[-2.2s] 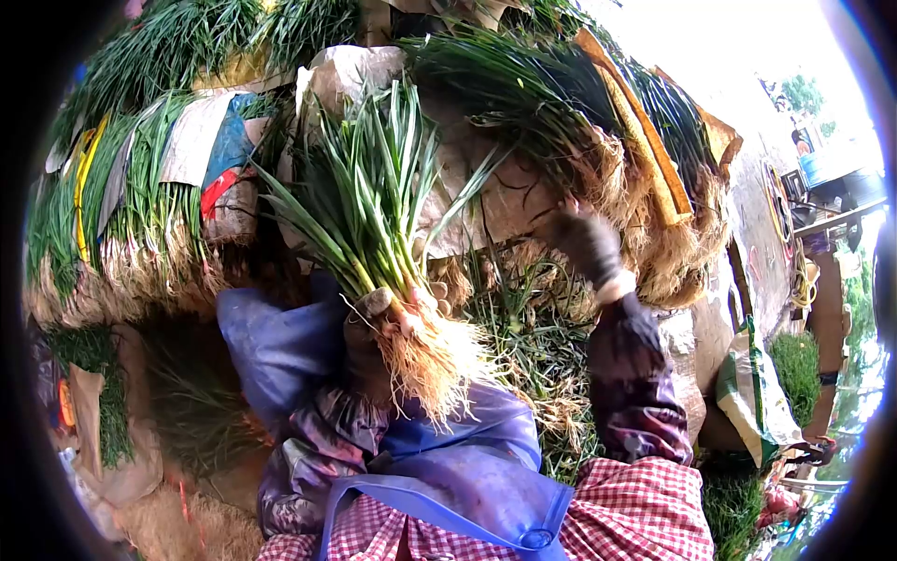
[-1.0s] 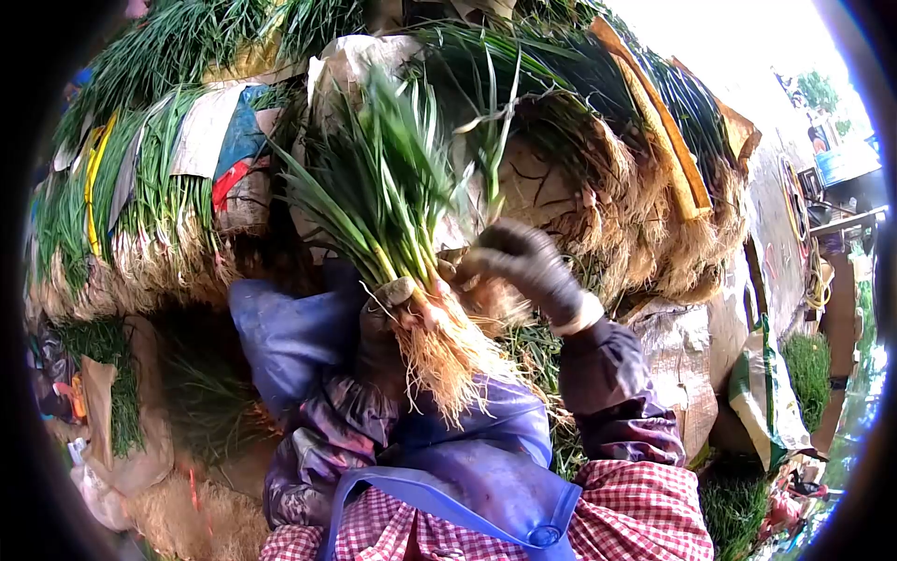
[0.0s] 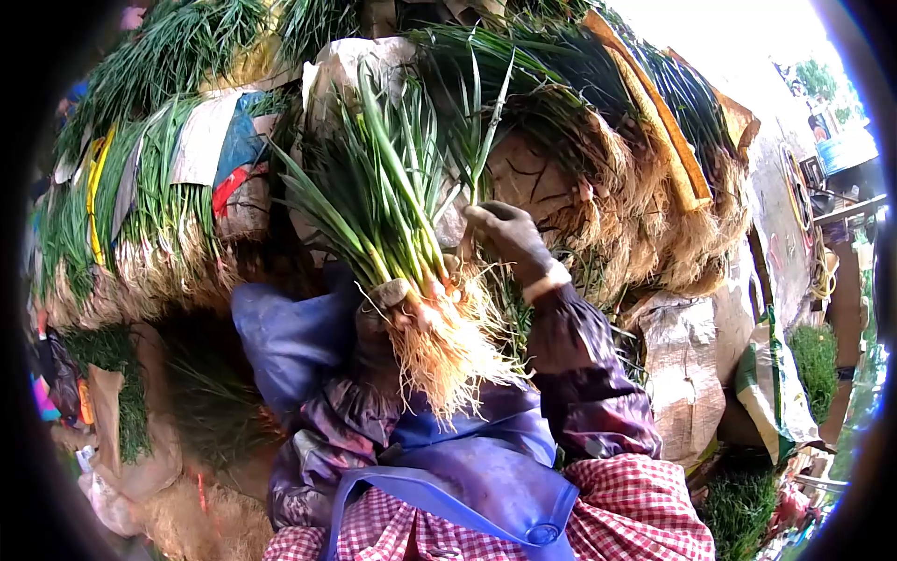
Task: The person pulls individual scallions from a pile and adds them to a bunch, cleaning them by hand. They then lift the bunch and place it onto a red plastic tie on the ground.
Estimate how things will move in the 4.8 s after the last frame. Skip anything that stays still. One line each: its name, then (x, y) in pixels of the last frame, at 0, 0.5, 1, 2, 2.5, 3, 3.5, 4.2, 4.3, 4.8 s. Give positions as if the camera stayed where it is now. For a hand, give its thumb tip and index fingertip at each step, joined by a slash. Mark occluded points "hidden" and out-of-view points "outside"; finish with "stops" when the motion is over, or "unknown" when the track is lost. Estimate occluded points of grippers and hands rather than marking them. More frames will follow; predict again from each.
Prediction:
bunch of scallions: (408, 258) (397, 262) (366, 293) (346, 313) (345, 329) (344, 332) (343, 330) (334, 331) (341, 330) (279, 321)
single scallion: (472, 182) (430, 225) hidden hidden hidden hidden hidden hidden hidden hidden
left hand: (395, 284)/(428, 287) (386, 295)/(431, 285) (362, 337)/(403, 333) (346, 378)/(384, 369) (324, 384)/(372, 376) (311, 393)/(374, 384) (317, 393)/(373, 384) (312, 397)/(362, 387) (312, 394)/(366, 384) (253, 408)/(290, 383)
right hand: (468, 211)/(468, 220) (453, 220)/(468, 198) (531, 197)/(536, 189) (373, 250)/(384, 239) (479, 327)/(486, 291) (496, 326)/(507, 310) (561, 233)/(560, 236) (590, 180)/(579, 185) (578, 231)/(570, 234) (413, 451)/(399, 439)

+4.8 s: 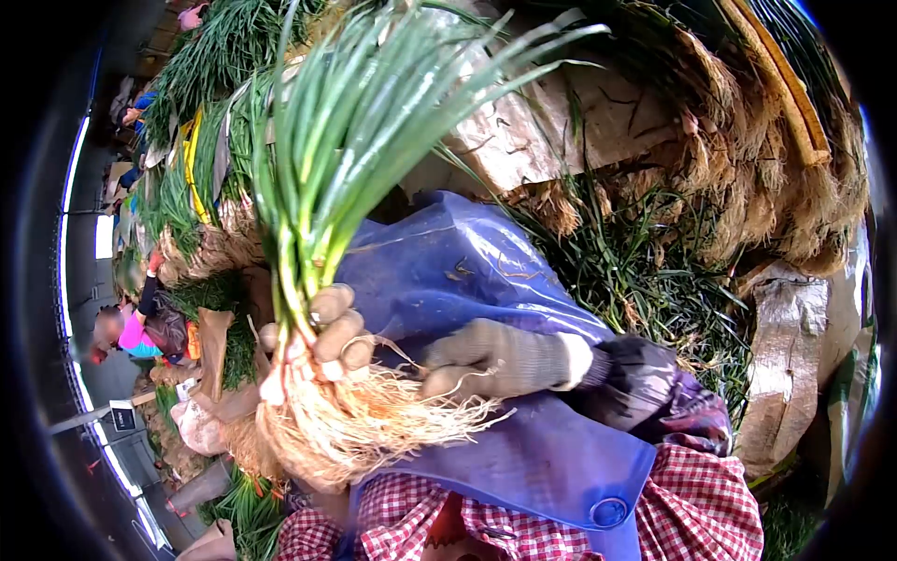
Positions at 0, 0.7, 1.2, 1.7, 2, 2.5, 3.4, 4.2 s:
bunch of scallions: (308, 259) (190, 336) (174, 359) (175, 378) (177, 387) (171, 387) (179, 399) (238, 384)
left hand: (278, 336)/(315, 316) (186, 419)/(184, 410) (162, 424)/(190, 316) (169, 454)/(191, 341) (182, 458)/(193, 349) (164, 451)/(160, 381) (171, 427)/(159, 417) (237, 406)/(244, 383)
right hand: (436, 398)/(436, 383) (391, 106)/(384, 107) (301, 228)/(318, 175) (317, 169)/(322, 133) (316, 99)/(320, 94) (218, 229)/(223, 198) (252, 227)/(263, 244) (380, 181)/(355, 157)

